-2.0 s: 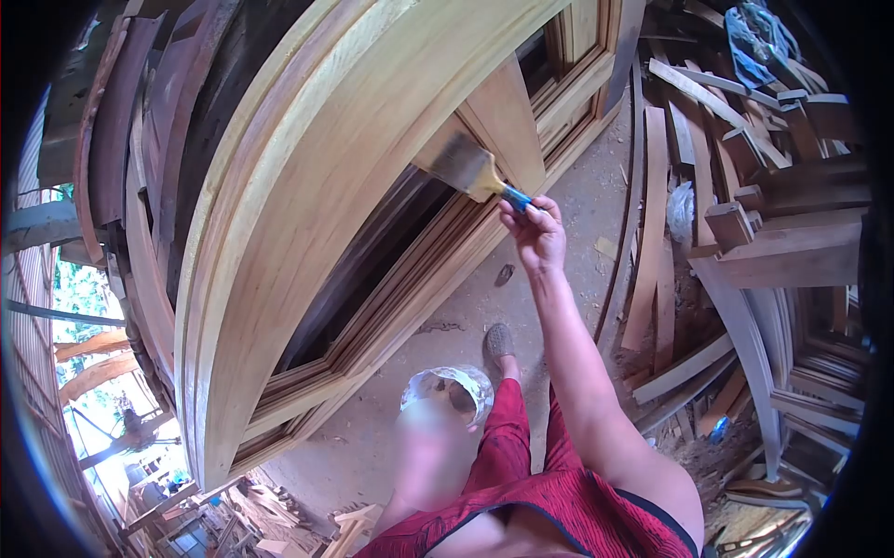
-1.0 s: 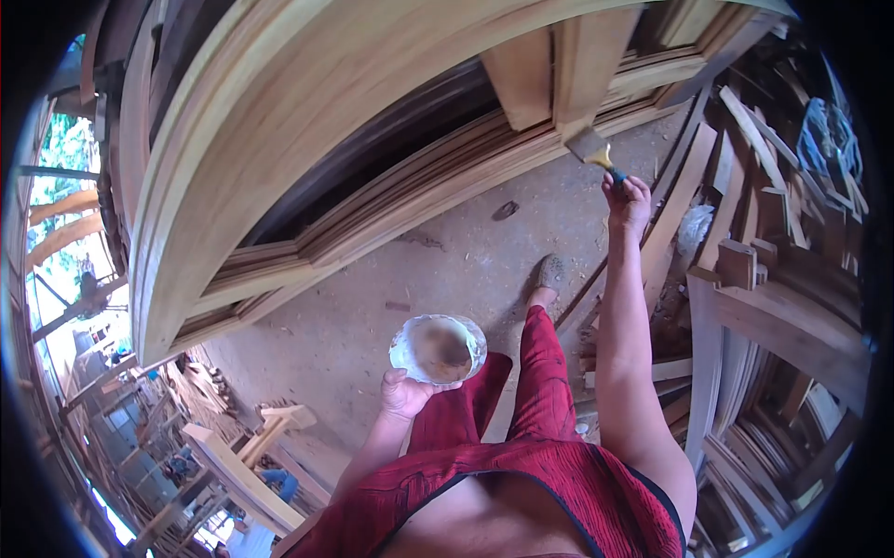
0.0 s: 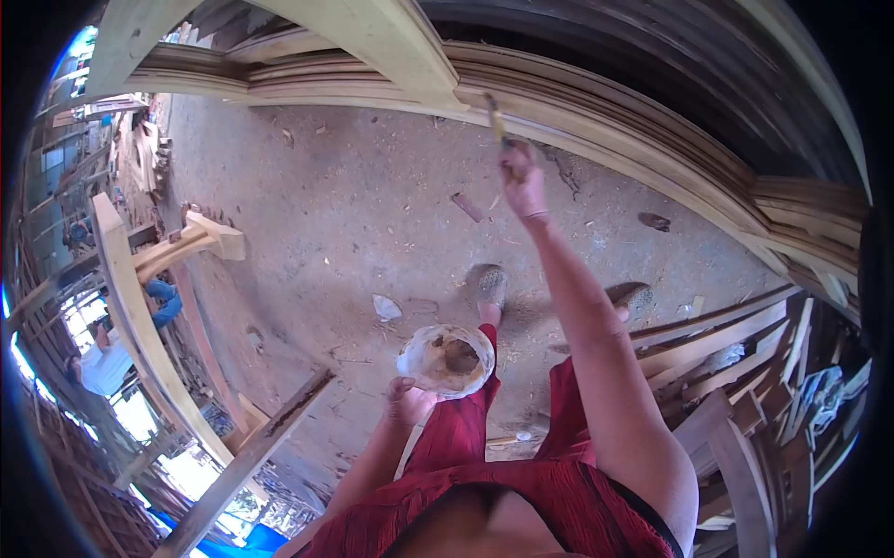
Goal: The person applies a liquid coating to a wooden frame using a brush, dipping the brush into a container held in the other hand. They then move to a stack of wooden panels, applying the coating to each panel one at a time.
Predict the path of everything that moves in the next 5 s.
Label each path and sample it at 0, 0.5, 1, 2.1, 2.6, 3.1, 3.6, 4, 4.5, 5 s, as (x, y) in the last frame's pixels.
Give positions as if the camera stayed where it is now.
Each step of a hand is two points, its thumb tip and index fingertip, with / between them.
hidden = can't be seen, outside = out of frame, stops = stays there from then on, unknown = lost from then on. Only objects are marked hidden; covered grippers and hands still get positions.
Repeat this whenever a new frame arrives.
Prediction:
yellow paintbrush with blue grip: (499, 126) (715, 232) (463, 117) (451, 148) (675, 225) (576, 182) (739, 248) (656, 207) (657, 441) outside
stained white plastic container: (446, 361) (448, 362) (431, 346) (535, 311) (545, 313) (574, 315) (592, 316) (589, 324) (578, 357) (645, 524)
left hand: (399, 381)/(424, 348) (409, 378)/(435, 351) (397, 363)/(422, 335) (521, 324)/(514, 293) (529, 324)/(522, 296) (563, 323)/(551, 293) (584, 322)/(569, 294) (579, 328)/(567, 299) (558, 382)/(545, 321) outside/(652, 491)
right hand: (503, 168)/(499, 163) (700, 238)/(701, 234) (481, 154)/(482, 148) (471, 169)/(467, 165) (670, 239)/(670, 235) (589, 204)/(588, 202) (735, 256)/(736, 252) (661, 229)/(660, 228) (673, 461)/(676, 439) outside

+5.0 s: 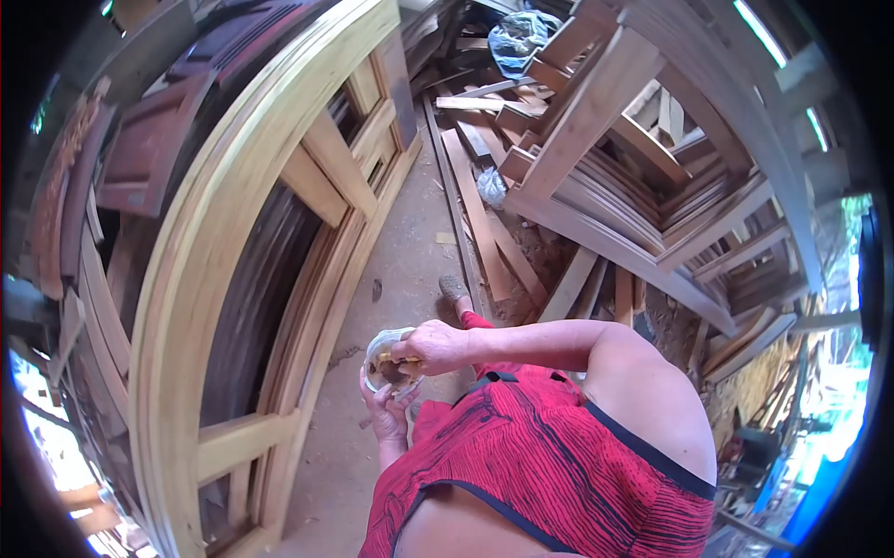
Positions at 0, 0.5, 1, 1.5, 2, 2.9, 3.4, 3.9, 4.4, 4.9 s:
yellow paintbrush with blue grip: (400, 363) (399, 111) (342, 30) (258, 128) outside (331, 77) (381, 25) (400, 12) (328, 85) (370, 154)
stained white plastic container: (391, 363) (367, 284) (303, 276) (170, 203) (174, 149) (185, 147) (185, 149) (183, 156) (186, 152) (190, 147)
left hand: (388, 389)/(369, 365) (353, 306)/(351, 290) (281, 303)/(293, 289) (138, 234)/(163, 220) (153, 156)/(163, 168) (165, 142)/(174, 167) (166, 143)/(172, 169) (166, 149)/(171, 176) (166, 144)/(175, 172) (174, 134)/(179, 164)
right hand: (409, 369)/(401, 358) (435, 116)/(422, 114) (343, 52)/(341, 46) (292, 138)/(286, 138) outside (359, 95)/(352, 89) (406, 30)/(401, 26) (405, 27)/(401, 22) (359, 93)/(356, 89) (382, 155)/(381, 152)

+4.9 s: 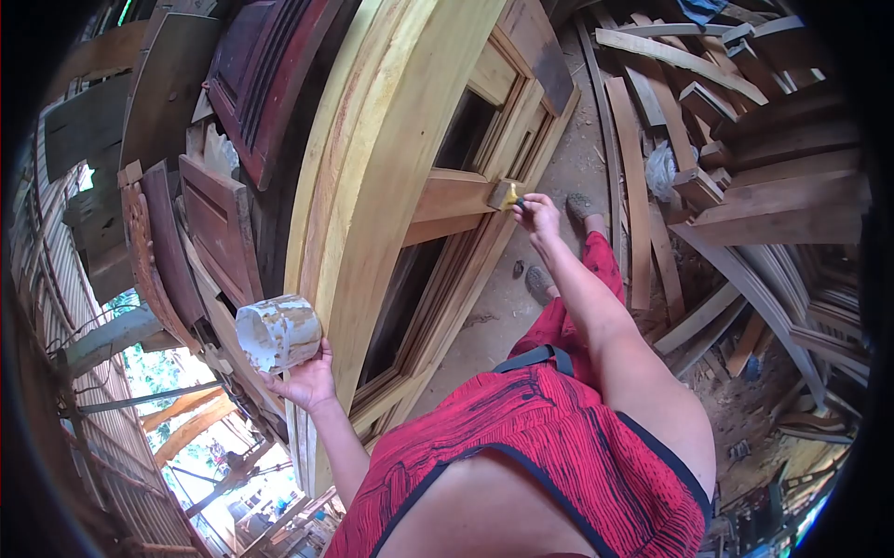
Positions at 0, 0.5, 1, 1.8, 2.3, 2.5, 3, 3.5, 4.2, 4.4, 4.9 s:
yellow paintbrush with blue grip: (511, 199) (522, 176) (573, 88) outside (580, 85) (589, 97) (576, 58) outside outside (301, 98) (248, 266)
stained white plastic container: (278, 335) (279, 333) (279, 331) (292, 170) (282, 187) (277, 196) (280, 194) (283, 163) (257, 251) (271, 339) (284, 410)
left hand: (259, 374)/(276, 338) (259, 370)/(272, 336) (261, 364)/(271, 335) (258, 207)/(282, 171) (257, 203)/(284, 186) (261, 210)/(290, 188) (259, 211)/(288, 187) (233, 199)/(271, 162) (228, 314)/(255, 254) (253, 390)/(270, 339) (284, 446)/(293, 413)
right hand: (526, 203)/(527, 196) (546, 191)/(540, 181) (583, 106)/(582, 97) (609, 20)/(602, 10) (609, 100)/(608, 97) (607, 104)/(607, 102) (588, 61)/(585, 59) (602, 17)/(594, 7) outside (328, 145)/(311, 134) (221, 235)/(222, 228)

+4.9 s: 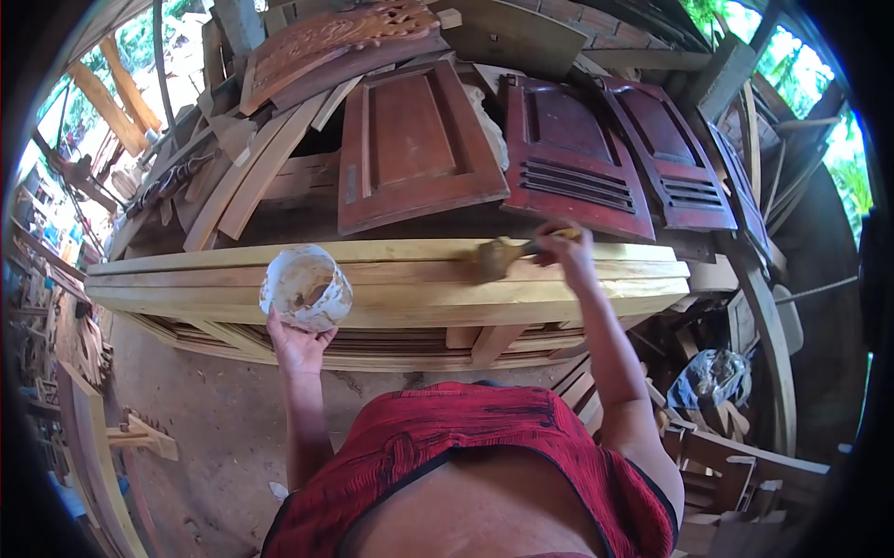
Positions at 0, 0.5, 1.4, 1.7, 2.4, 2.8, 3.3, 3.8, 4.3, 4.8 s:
yellow paintbrush with blue grip: (510, 254) (450, 134) (486, 132) (347, 168) (427, 98) (372, 145) (429, 46) (378, 103) (417, 118) (399, 72)
stained white plastic container: (306, 289) (264, 255) stops
left hand: (269, 308)/(291, 293) (242, 278)/(252, 268) (239, 275)/(249, 261) (238, 275)/(247, 261) (245, 275)/(247, 264) (241, 271)/(249, 261) stops
right hand: (540, 235)/(540, 231) (452, 154)/(456, 148) (466, 108)/(471, 105) (338, 149)/(345, 143) (426, 87)/(425, 85) (373, 109)/(372, 111) (421, 51)/(424, 47) (383, 105)/(378, 105) (409, 83)/(410, 90) (397, 77)/(394, 74)

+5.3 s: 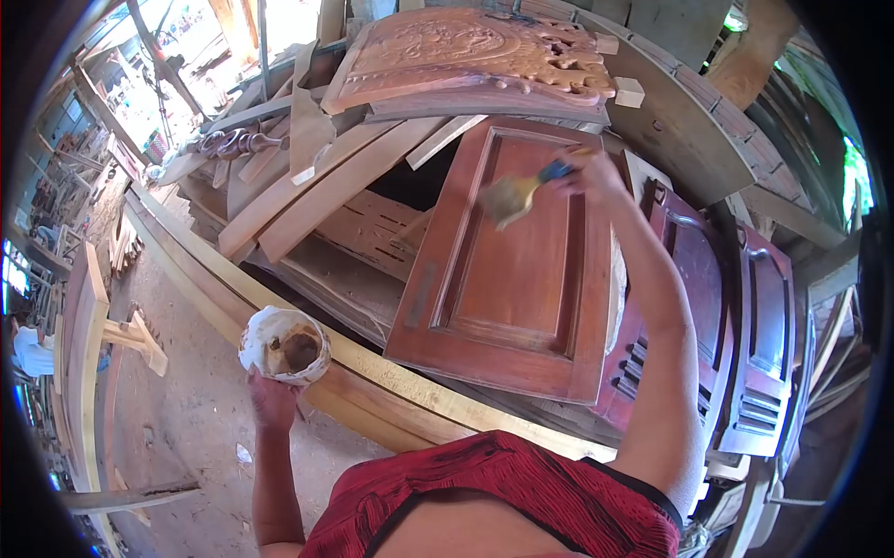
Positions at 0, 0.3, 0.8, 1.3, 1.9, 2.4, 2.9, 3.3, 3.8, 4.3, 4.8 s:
yellow paintbrush with blue grip: (527, 188) (595, 140) (606, 222) (615, 325) (607, 199) (586, 146) (499, 138) (411, 243) (464, 158) (432, 234) (397, 353)
left hand: (249, 362)/(271, 335) (264, 367)/(272, 338) (248, 363)/(270, 337) (249, 365)/(270, 339) (249, 363)/(272, 337) (253, 365)/(271, 340) (247, 368)/(269, 343) (247, 366)/(271, 343) (260, 377)/(275, 345) (252, 363)/(267, 342) (252, 370)/(268, 344)
right hand: (563, 151)/(556, 157) (594, 137)/(594, 131) (618, 234)/(615, 224) (646, 272)/(643, 276) (611, 202)/(613, 194) (588, 145)/(587, 141) (497, 140)/(492, 125) (415, 232)/(418, 228) (472, 131)/(473, 128) (447, 243)/(443, 230) (433, 338)/(435, 329)

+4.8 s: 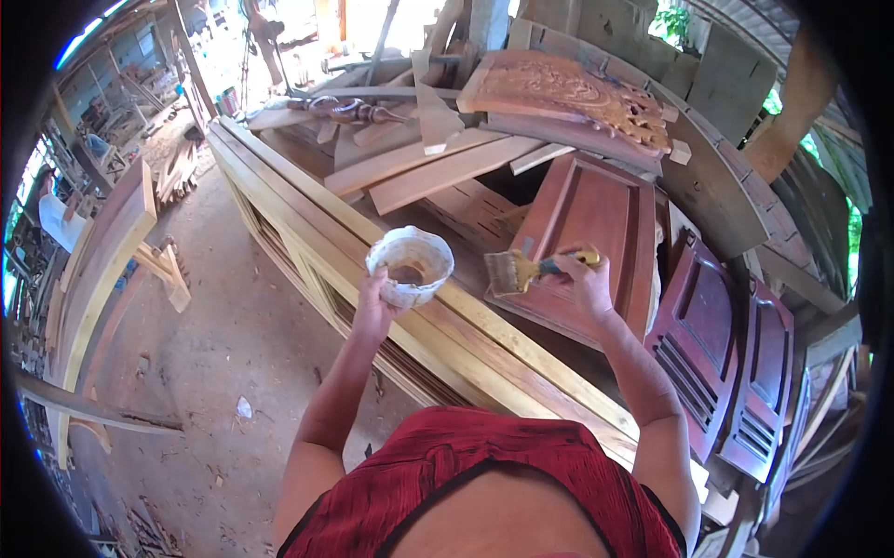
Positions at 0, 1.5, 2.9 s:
yellow paintbrush with blue grip: (531, 268) (629, 402) (737, 443)
stained white plastic container: (409, 266) (524, 360) (581, 380)
left hand: (381, 271)/(391, 260) (496, 350)/(503, 327) (567, 386)/(547, 354)
right hand: (562, 258)/(563, 254) (673, 425)/(678, 418) (750, 434)/(750, 434)

